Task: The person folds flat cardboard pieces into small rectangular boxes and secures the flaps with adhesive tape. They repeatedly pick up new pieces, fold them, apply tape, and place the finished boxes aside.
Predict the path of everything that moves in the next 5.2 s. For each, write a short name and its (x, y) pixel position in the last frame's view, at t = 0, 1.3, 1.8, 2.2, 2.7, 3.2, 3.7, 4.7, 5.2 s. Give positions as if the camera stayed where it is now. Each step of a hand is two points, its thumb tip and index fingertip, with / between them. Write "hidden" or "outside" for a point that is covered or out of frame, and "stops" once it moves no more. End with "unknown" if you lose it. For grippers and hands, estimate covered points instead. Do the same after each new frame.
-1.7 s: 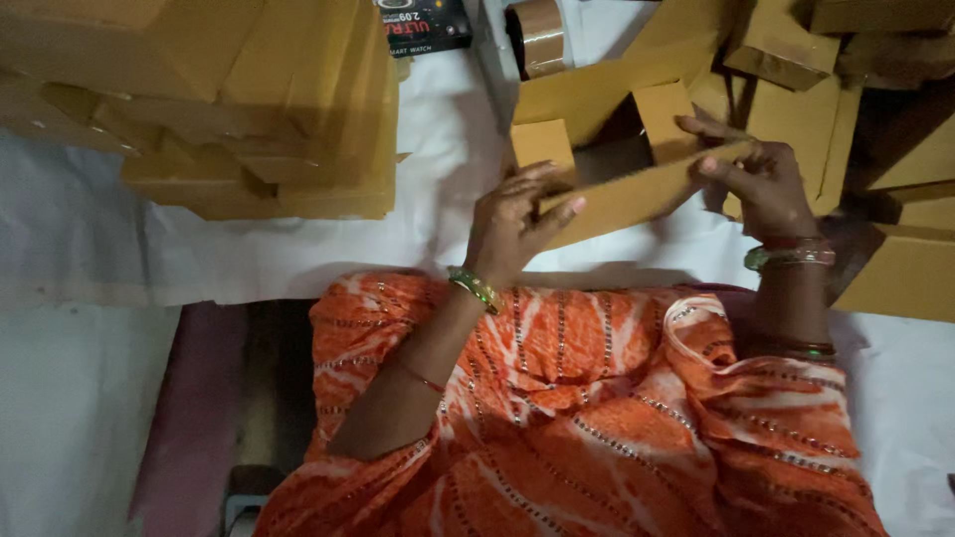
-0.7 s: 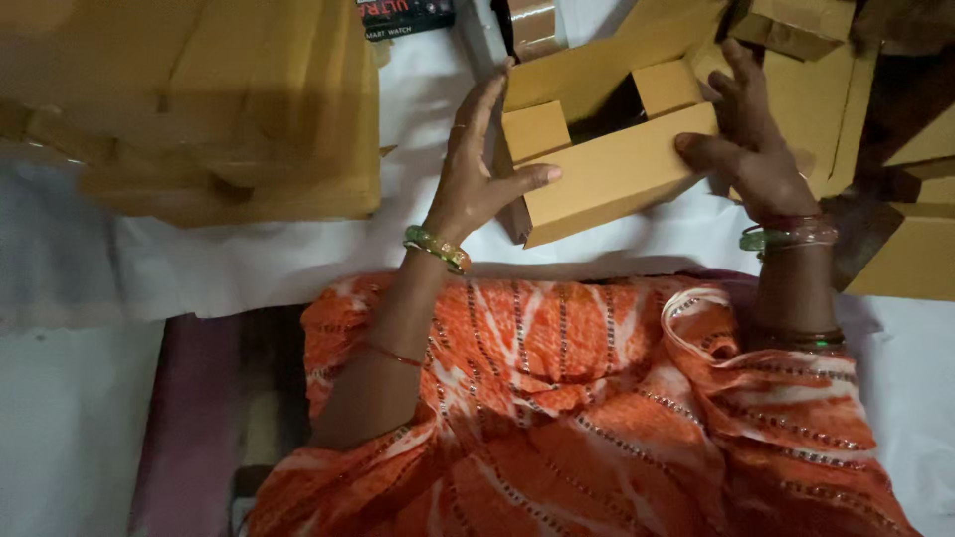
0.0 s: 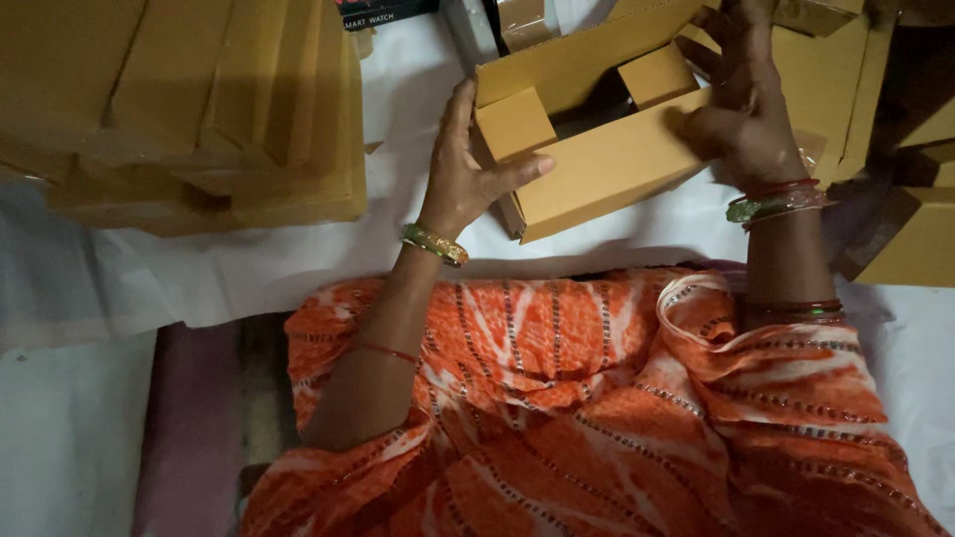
small brown cardboard box: (597, 127) (604, 147) (600, 139) (598, 137) (589, 135) (553, 148) (529, 154) stops
left hand: (551, 167)/(490, 70) (545, 153)/(513, 146) (537, 150)/(523, 150) (539, 156)/(536, 142) (570, 186)/(586, 113) (526, 202)/(557, 122) (509, 224)/(526, 139) (519, 221)/(534, 136) (545, 231)/(543, 139)
right hand: (683, 126)/outside (701, 60)/(707, 83) (690, 67)/(692, 38) (679, 64)/(688, 28) (656, 74)/(678, 30) (630, 89)/(640, 55) (611, 77)/(623, 40) (552, 13)/(556, 5) (550, 36)/(568, 49)

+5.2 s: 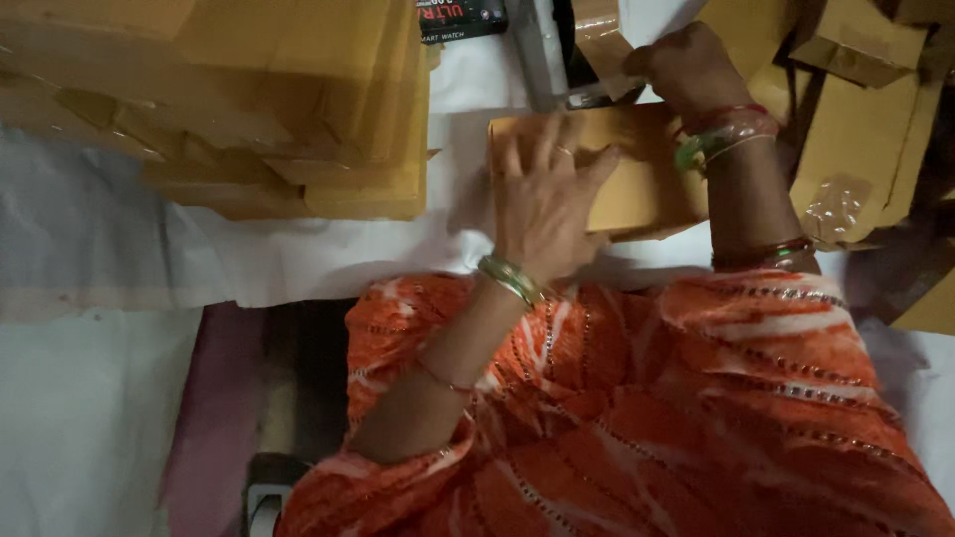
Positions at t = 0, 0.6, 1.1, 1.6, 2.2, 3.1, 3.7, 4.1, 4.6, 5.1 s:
small brown cardboard box: (600, 173) (594, 195) (590, 195) (606, 229) (599, 234) (600, 233) (604, 231) (607, 218) (612, 228) (626, 222)
strip of brown adhesive tape: (612, 60) (610, 70) (620, 83) (619, 86) (609, 40) (609, 84) (627, 78) (634, 117) (647, 191) (743, 145)
grey tape dispenser with brown tape roll: (575, 57) (568, 73) (577, 80) (579, 94) (574, 62) (586, 71) (591, 73) stops
left hand: (601, 245)/(611, 156) (564, 278)/(608, 169) (560, 269)/(595, 177) (569, 296)/(613, 217) (570, 298)/(621, 217) (574, 300)/(624, 220) (577, 294)/(621, 214) (609, 301)/(587, 182) (615, 247)/(579, 170) (619, 237)/(582, 199)
right hand: (627, 57)/(640, 71) (629, 65)/(640, 76) (656, 61)/(667, 57) (641, 87)/(645, 87) (635, 27)/(613, 40) (624, 90)/(625, 104) (637, 105)/(671, 93) (722, 77)/(735, 81) (663, 198)/(675, 192) (746, 134)/(747, 143)

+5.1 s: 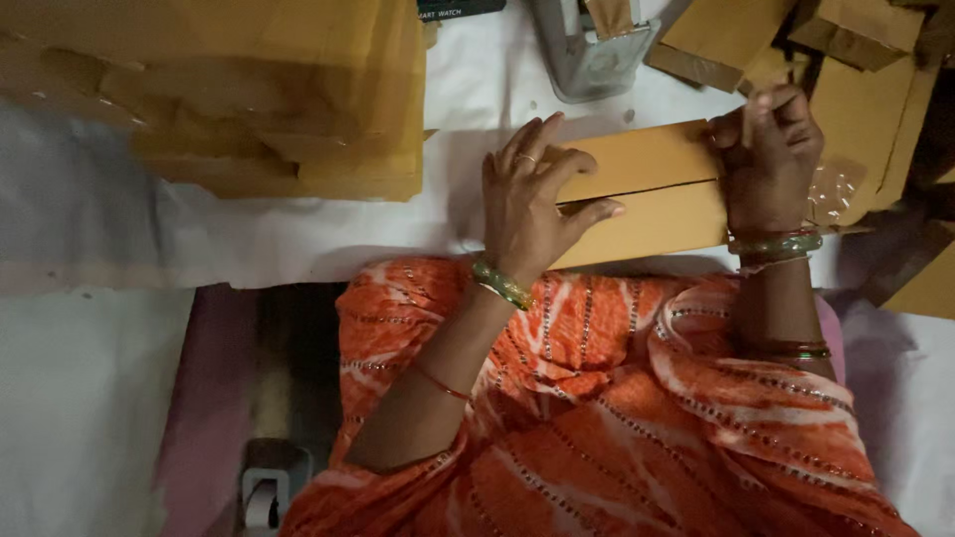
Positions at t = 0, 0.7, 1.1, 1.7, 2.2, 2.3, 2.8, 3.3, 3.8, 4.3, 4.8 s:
small brown cardboard box: (630, 194) (622, 190) (621, 181) (618, 177) (620, 173) (619, 172) (614, 163) stops
strip of brown adhesive tape: (754, 112) (692, 129) (694, 120) (789, 89) (795, 122) (788, 127) (789, 106) (788, 102) (790, 101) (785, 102) (781, 104)
left hand: (622, 210)/(585, 170) (581, 195)/(534, 133) (551, 177)/(528, 129) (548, 174)/(542, 169) (559, 170)/(543, 140) (563, 173)/(544, 135) (559, 165)/(556, 155) (544, 166)/(504, 97) (507, 177)/(510, 117) (519, 162)/(514, 130) (638, 227)/(614, 149)
right hand: (757, 99)/(758, 110) (694, 129)/(711, 139) (700, 117)/(711, 127) (788, 96)/(804, 98) (736, 168)/(800, 130) (726, 168)/(787, 133) (720, 137)/(787, 113) (720, 132)/(784, 110) (722, 129)/(781, 110) (718, 130)/(782, 107) (713, 130)/(773, 111)

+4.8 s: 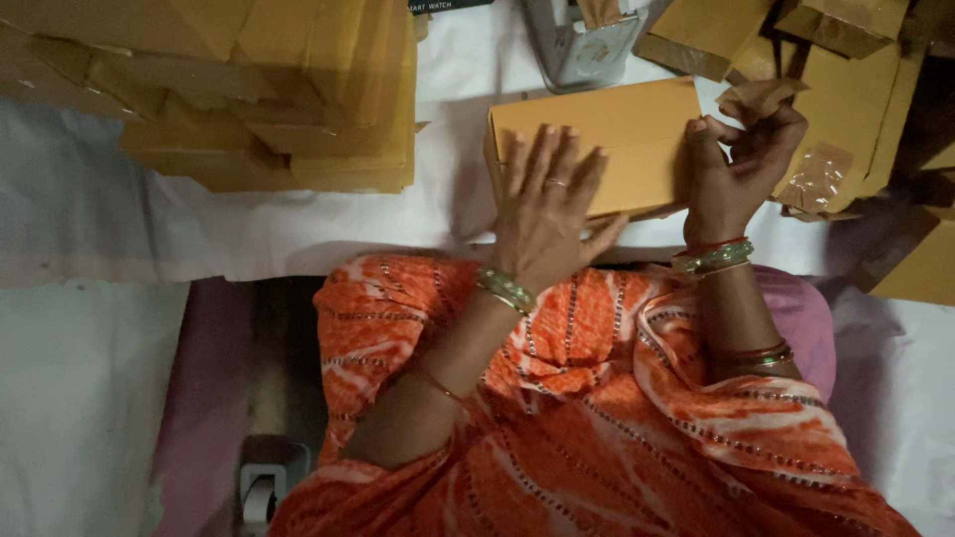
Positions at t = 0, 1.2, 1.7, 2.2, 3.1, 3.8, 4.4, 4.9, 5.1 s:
small brown cardboard box: (597, 154) (590, 160) (588, 158) (588, 159) (596, 156) (590, 149) (602, 151) (673, 94) (632, 119)
strip of brown adhesive tape: (761, 98) (603, 150) (612, 153) hidden hidden (597, 146) (620, 145) hidden hidden
left hand: (625, 220)/(600, 144) (622, 223)/(577, 134) (619, 228)/(564, 129) (569, 195)/(555, 120) (568, 203)/(560, 116) (616, 210)/(545, 103) (540, 154)/(523, 143) (557, 182)/(531, 97) (527, 179)/(515, 112)
right hand: (697, 125)/(754, 105) (610, 157)/(628, 121) (675, 146)/(703, 123) (580, 205)/(584, 139) (575, 214)/(570, 148) (602, 146)/(612, 85) (692, 117)/(677, 126) (815, 103)/(795, 112) (706, 148)/(737, 112)

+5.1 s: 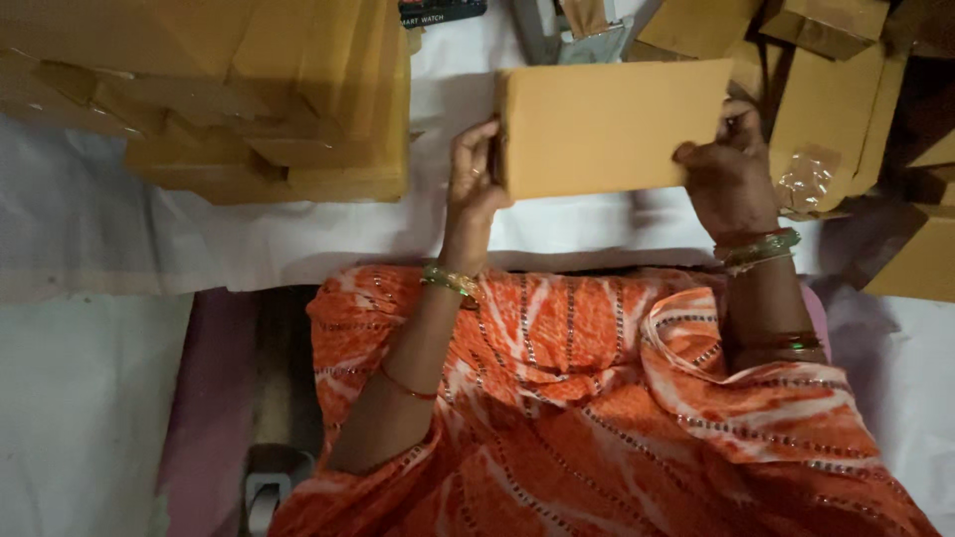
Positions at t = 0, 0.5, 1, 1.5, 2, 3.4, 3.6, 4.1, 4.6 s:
small brown cardboard box: (612, 128) (595, 146) (599, 152) (600, 144) (600, 144) (590, 145) stops
left hand: (510, 189)/(496, 124) (504, 154)/(499, 135) (510, 173)/(498, 174) (505, 156)/(495, 141) (509, 153)/(496, 105) (562, 166)/(546, 117) (557, 156)/(540, 129) (574, 202)/(535, 145) (568, 179)/(535, 134)
right hand: (688, 155)/(717, 118) (698, 138)/(711, 109) (674, 159)/(683, 136) (679, 153)/(685, 120) (684, 151)/(687, 123) (660, 160)/(664, 144) (653, 163)/(654, 149) (654, 190)/(655, 152) (663, 180)/(653, 161)

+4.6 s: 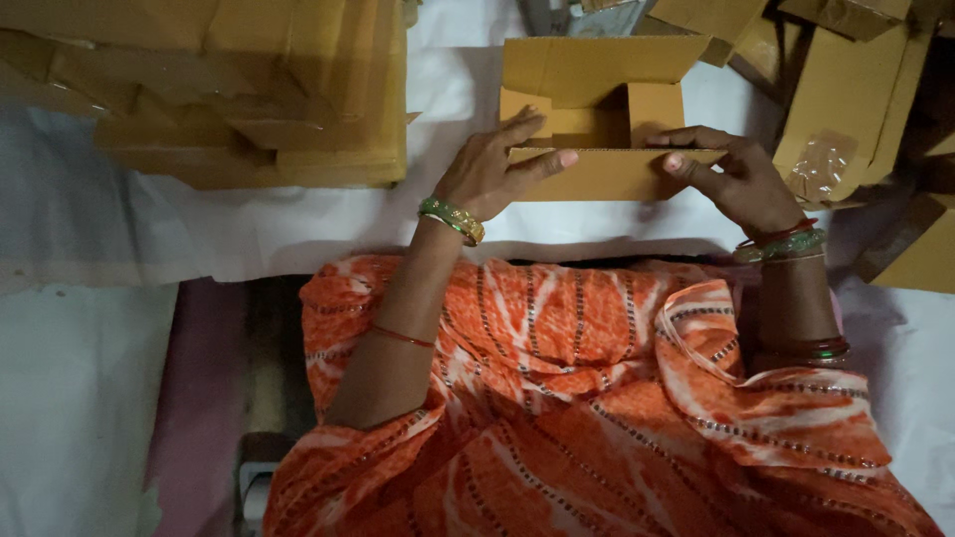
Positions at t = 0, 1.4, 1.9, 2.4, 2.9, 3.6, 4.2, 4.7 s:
small brown cardboard box: (592, 124) (597, 131) (596, 134) (597, 134) (593, 144) stops
left hand: (570, 163)/(536, 119) (546, 150)/(474, 36) (550, 152)/(513, 60) (545, 154)/(539, 51) (553, 147)/(536, 96) (547, 149)/(529, 122) (607, 187)/(578, 95) (607, 210)/(595, 117)
right hand: (666, 164)/(656, 145) (643, 158)/(730, 52) (648, 156)/(711, 78) (646, 160)/(726, 50) (657, 153)/(669, 118) (643, 154)/(638, 123) (613, 161)/(633, 100) (619, 219)/(633, 112)

